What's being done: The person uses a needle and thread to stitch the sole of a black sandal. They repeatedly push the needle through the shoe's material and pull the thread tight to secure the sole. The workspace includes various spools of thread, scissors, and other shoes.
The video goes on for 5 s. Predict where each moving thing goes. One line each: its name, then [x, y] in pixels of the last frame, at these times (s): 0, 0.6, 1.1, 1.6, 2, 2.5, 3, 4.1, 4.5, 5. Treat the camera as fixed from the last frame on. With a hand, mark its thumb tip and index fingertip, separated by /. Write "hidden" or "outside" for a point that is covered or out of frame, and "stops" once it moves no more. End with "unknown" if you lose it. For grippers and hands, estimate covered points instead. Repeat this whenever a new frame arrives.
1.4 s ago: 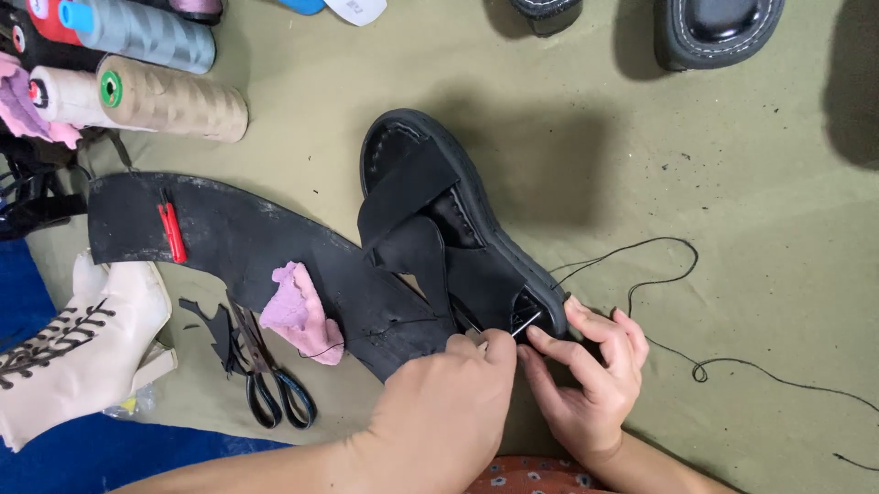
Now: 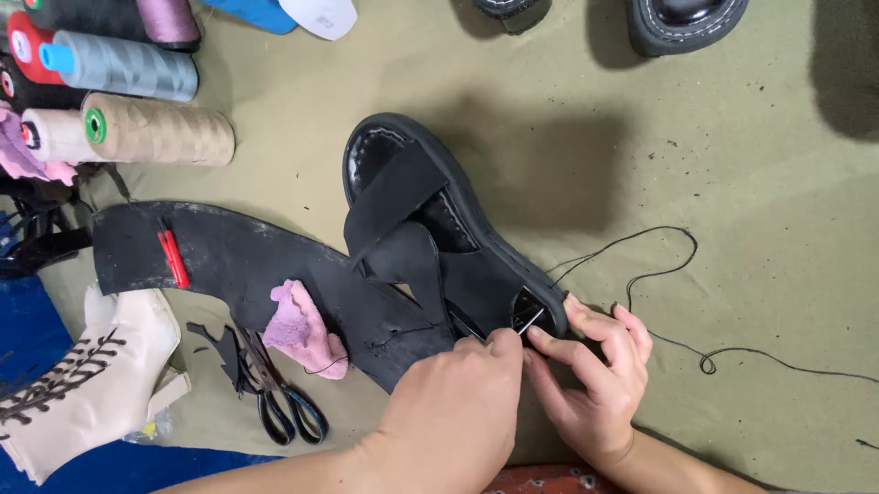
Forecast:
black cross-strap sandal: [442, 231] [445, 229] [448, 228] [432, 265] [426, 266] [452, 237] [454, 228] [422, 259] stops
wooden-handled stitching awl: [514, 338] [522, 331] [520, 329] [479, 369] [472, 377] [504, 349] [514, 341] [469, 365] [474, 363] [470, 372]
black stitching thread: [640, 279] [640, 279] [640, 279] [640, 279] [640, 279] [640, 279] [640, 279] [616, 228] [583, 252] [595, 240]
left hand: [483, 389]/[498, 367] [490, 381]/[507, 360] [503, 357]/[503, 356] [485, 385]/[477, 357] [482, 396]/[469, 364] [499, 377]/[471, 372] [486, 359]/[475, 343] [464, 380]/[438, 379] [469, 380]/[445, 370] [462, 398]/[447, 375]
right hand: [529, 341]/[536, 337] [531, 338]/[539, 339] [529, 340]/[537, 334] [515, 375]/[506, 380] [512, 381]/[502, 390] [530, 357]/[539, 341] [533, 351]/[540, 345] [607, 286]/[618, 322] [551, 268]/[532, 268] [569, 300]/[552, 295]

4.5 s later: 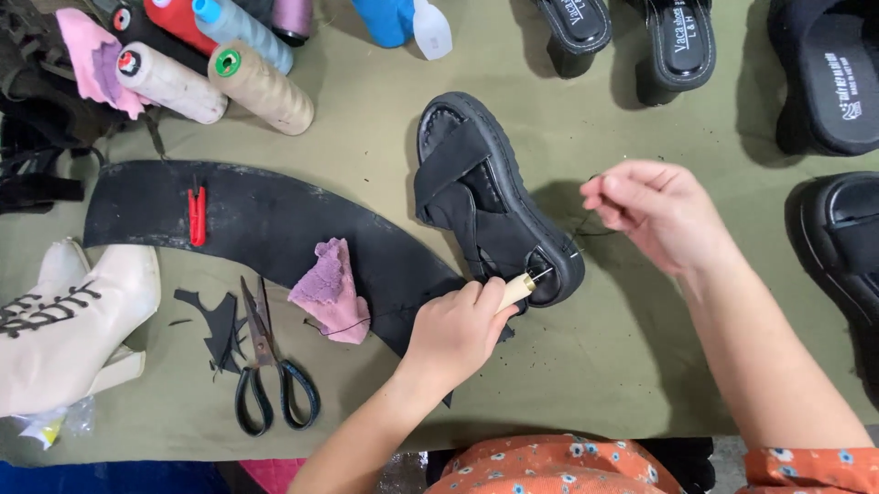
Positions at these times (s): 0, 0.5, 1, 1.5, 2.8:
black stitching thread: [593, 226] [593, 233] [584, 248] [583, 243] [650, 231]
right hand: [606, 185]/[590, 189] [595, 241]/[581, 240] [584, 265]/[583, 258] [589, 257]/[584, 241] [591, 249]/[589, 248]

